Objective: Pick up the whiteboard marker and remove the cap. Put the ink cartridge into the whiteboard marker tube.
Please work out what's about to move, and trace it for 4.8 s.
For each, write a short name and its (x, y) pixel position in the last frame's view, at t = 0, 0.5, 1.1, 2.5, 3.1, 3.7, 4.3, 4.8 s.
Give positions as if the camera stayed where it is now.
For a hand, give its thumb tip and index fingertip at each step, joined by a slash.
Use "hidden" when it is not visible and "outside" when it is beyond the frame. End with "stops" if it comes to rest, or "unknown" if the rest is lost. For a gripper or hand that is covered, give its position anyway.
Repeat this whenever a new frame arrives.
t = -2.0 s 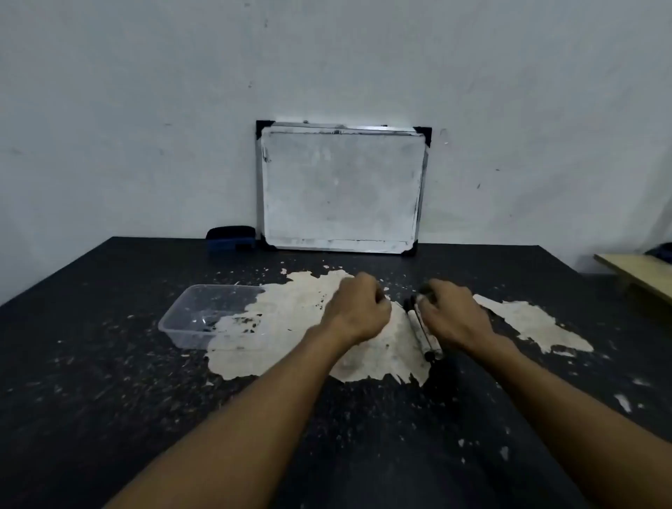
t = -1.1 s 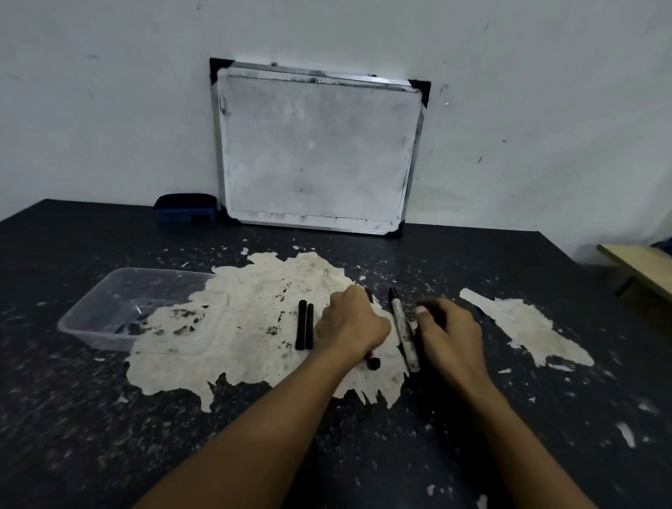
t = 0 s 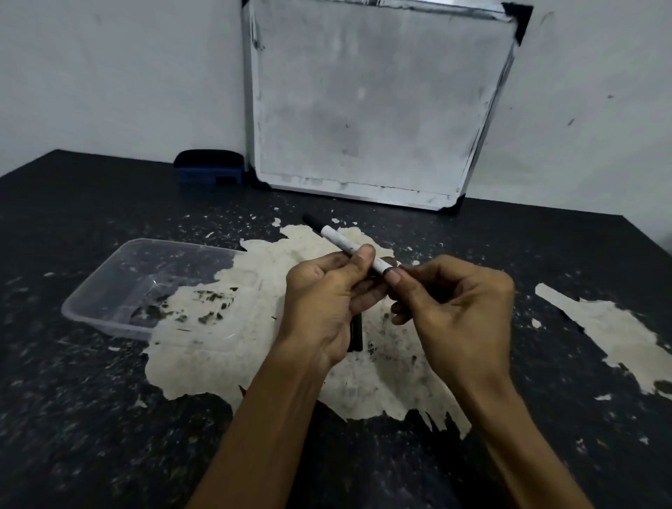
white marker with black cap: (348, 246) (356, 239) (351, 255) (344, 244) (371, 244) (372, 253) (379, 265) (383, 256)
black marker end cap: (391, 274) (392, 291) (396, 298) hidden hidden hidden hidden hidden
left hand: (372, 251)/(381, 261) (382, 258)/(386, 260) (376, 258)/(380, 275) (362, 242)/(375, 249) (398, 260)/(397, 270) (398, 267)/(398, 279) (405, 280)/(405, 293) (404, 266)/(411, 283)
right hand: (391, 272)/(394, 278) (388, 287)/(382, 328) (393, 301)/(389, 306) (413, 288)/(433, 325) (417, 273)/(374, 290) (406, 281)/(365, 295) stops

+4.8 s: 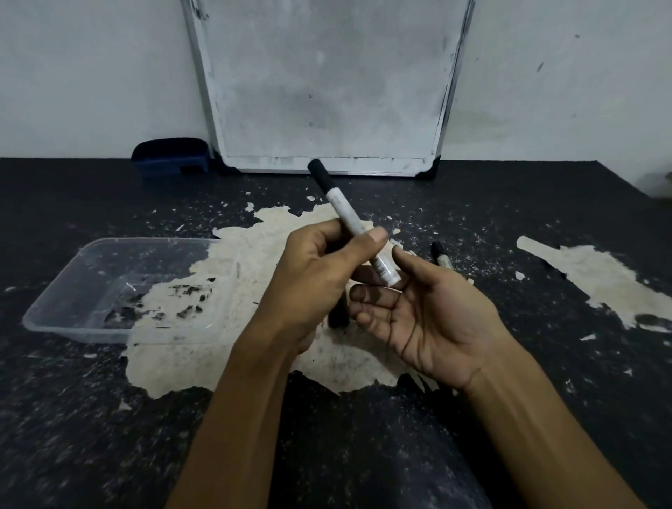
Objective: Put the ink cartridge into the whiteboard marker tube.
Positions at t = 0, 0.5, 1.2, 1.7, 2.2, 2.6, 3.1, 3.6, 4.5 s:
white marker with black cap: (354, 222) (358, 227) (351, 216) (259, 180) outside outside (13, 193) (239, 223) (240, 231)
black ink cartridge: hidden hidden (404, 302) (368, 291) (161, 258) (144, 290) (165, 306) stops
black ink cartridge: (344, 313) (344, 313) (344, 313) (344, 313) (344, 313) (344, 313) (344, 313) (344, 313) (333, 305)
left hand: (378, 231)/(387, 247) (387, 237)/(385, 254) (379, 233)/(384, 242) (295, 180)/(305, 199) outside/(10, 202) outside (52, 180)/(52, 195) (261, 212)/(259, 217) (265, 224)/(265, 230)
right hand: (382, 245)/(345, 270) (381, 249)/(337, 272) (384, 246)/(350, 273) (355, 282)/(343, 285) (136, 257)/(146, 251) (151, 299)/(148, 290) (195, 244)/(206, 244) (344, 311)/(343, 253) (357, 292)/(361, 284)

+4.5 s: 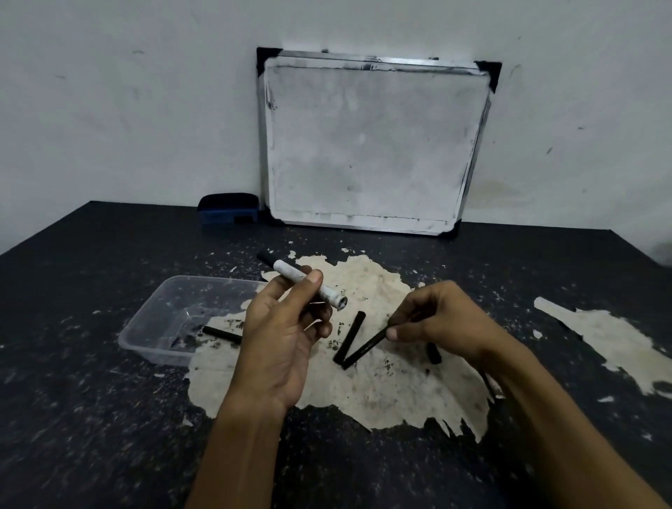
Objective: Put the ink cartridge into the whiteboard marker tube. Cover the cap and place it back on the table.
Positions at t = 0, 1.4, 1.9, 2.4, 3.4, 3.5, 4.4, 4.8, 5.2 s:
white marker with black cap: (302, 280) (328, 264) (370, 267) (437, 256) (405, 291) (401, 289) (477, 338) (506, 349) (518, 356)
worn marker with red label: hidden hidden hidden hidden hidden hidden (493, 351) (502, 326) (501, 320)
black marker end cap: (434, 354) (434, 354) (434, 354) (434, 354) (426, 291) (428, 298) (447, 380) (458, 389) (464, 391)
white marker end plug: hidden hidden hidden hidden hidden hidden (505, 394) (509, 382) (514, 370)
black ink cartridge: (366, 347) (386, 275) (407, 264) hidden hidden hidden hidden hidden hidden
left hand: (323, 276)/(321, 281) (336, 250)/(340, 260) (369, 251)/(373, 266) (376, 245)/(393, 259) (386, 271)/(387, 279) (386, 274)/(379, 278) (462, 333)/(436, 330) (481, 352)/(454, 335) (477, 326)/(450, 341)
right hand: (389, 338)/(392, 331) (400, 290)/(403, 278) (387, 272)/(395, 230) (439, 262)/(443, 243) (409, 303)/(418, 279) (408, 315)/(417, 291) (482, 339)/(502, 354) (494, 343)/(498, 369) (501, 331)/(488, 355)

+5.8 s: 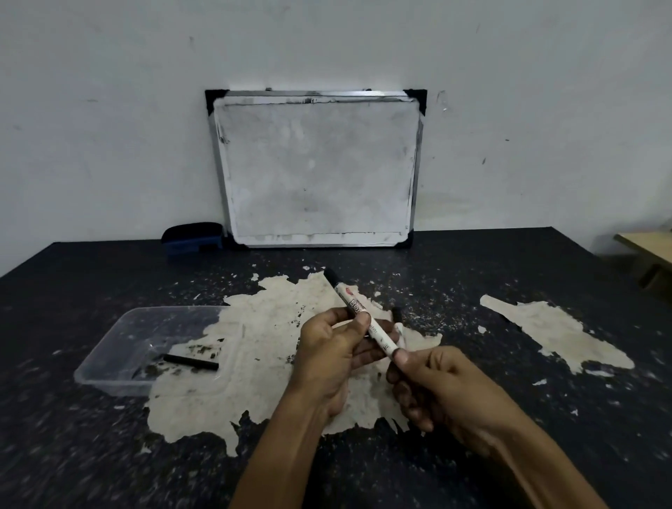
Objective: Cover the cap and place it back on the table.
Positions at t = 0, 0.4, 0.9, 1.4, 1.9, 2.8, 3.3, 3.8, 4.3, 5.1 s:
worn marker with red label: (362, 315) (328, 307) (305, 301) (313, 288) (334, 295) (320, 313) (335, 333) (319, 322) (304, 314) outside
white marker end plug: (397, 354) (371, 345) (427, 350) hidden hidden hidden hidden hidden hidden (427, 352)
black ink cartridge: hidden hidden hidden hidden hidden hidden (362, 385) (362, 355) (349, 346) (58, 343)
left hand: (366, 314)/(370, 315) (331, 299)/(333, 306) (303, 293)/(307, 297) (316, 282)/(323, 283) (346, 295)/(339, 296) (331, 308)/(325, 318) (344, 331)/(342, 341) (327, 316)/(330, 330) (312, 308)/(315, 319) outside
right hand: (390, 352)/(387, 386) (361, 351)/(381, 371) (423, 349)/(437, 370) (406, 312)/(384, 327) (368, 314)/(327, 341) (419, 321)/(396, 330) (407, 335)/(398, 333) (357, 372)/(372, 334) (360, 349)/(368, 332) (174, 300)/(173, 289)

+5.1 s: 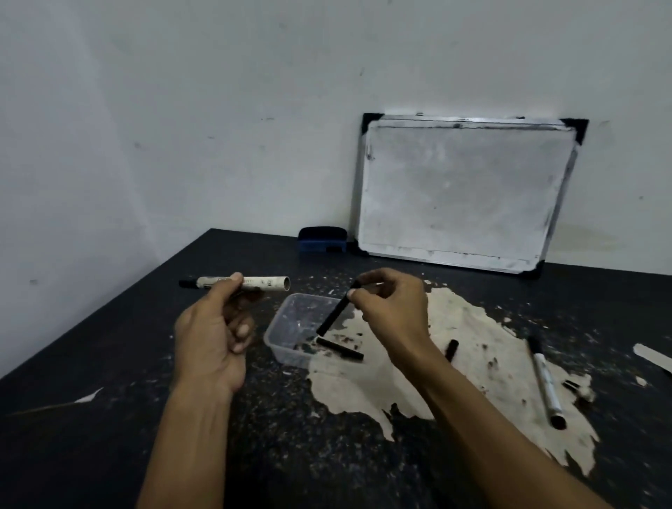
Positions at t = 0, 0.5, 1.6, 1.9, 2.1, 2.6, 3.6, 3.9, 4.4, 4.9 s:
worn marker with red label: (236, 283) (244, 293) (372, 286) (393, 284) (406, 280) (403, 284) (477, 278) (484, 288) (502, 308) (534, 320)
white marker end plug: (580, 390) (580, 390) (580, 390) (580, 390) hidden hidden hidden hidden (581, 389) (604, 316)
black ink cartridge: (450, 353) (450, 353) (445, 363) (471, 326) (482, 284) (485, 292) (497, 256) (510, 261) hidden hidden
black ink cartridge: (336, 312) (313, 344) (387, 348) stops
left hand: (242, 275)/(243, 285) (254, 285)/(257, 298) (375, 280)/(375, 292) (388, 280)/(397, 291) (394, 280)/(403, 288) (405, 280)/(413, 290) (471, 279)/(485, 286) (478, 285)/(494, 290) (493, 307)/(506, 310) (522, 317)/(527, 327)
right hand: (352, 292)/(354, 283) (338, 340)/(342, 338) (434, 351)/(463, 362) (471, 333)/(475, 342) (478, 288)/(480, 281) (478, 301)/(474, 288) (495, 282)/(498, 235) (503, 299)/(513, 236) (574, 387)/(586, 379) (589, 327)/(595, 303)

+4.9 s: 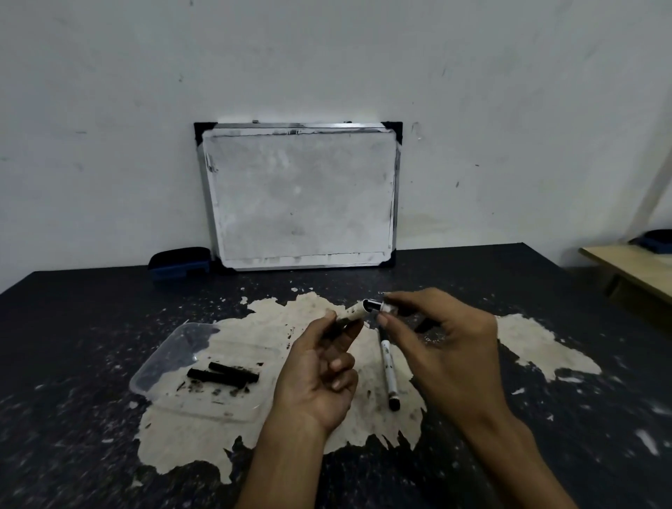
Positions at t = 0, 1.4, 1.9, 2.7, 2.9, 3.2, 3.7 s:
white marker with black cap: (388, 367) (388, 367) (393, 363) (394, 361) (388, 345) (392, 368) (392, 368)
worn marker with red label: (344, 319) (371, 356) (379, 369) (376, 371) (372, 367) stops
black marker end cap: (394, 404) (394, 404) (405, 403) stops
white marker end plug: (380, 307) (377, 403) (385, 409) stops
black ink cartridge: (234, 372) (234, 372) (234, 372) (234, 372) (234, 372) (233, 373) (217, 372)
black ink cartridge: (215, 378) (215, 378) (215, 378) (215, 378) (215, 378) (211, 381) (197, 385)
left hand: (343, 316)/(346, 325) (380, 344)/(369, 362) (386, 349)/(368, 362) (375, 346)/(364, 356) (322, 322)/(317, 323) (184, 340)/(175, 328) (168, 379)/(142, 360)
right hand: (380, 317)/(383, 294) (405, 356)/(408, 351) (393, 361)/(394, 352) (391, 356)/(397, 342) (369, 346)/(374, 327) (273, 361)/(286, 334) (251, 360)/(262, 324)

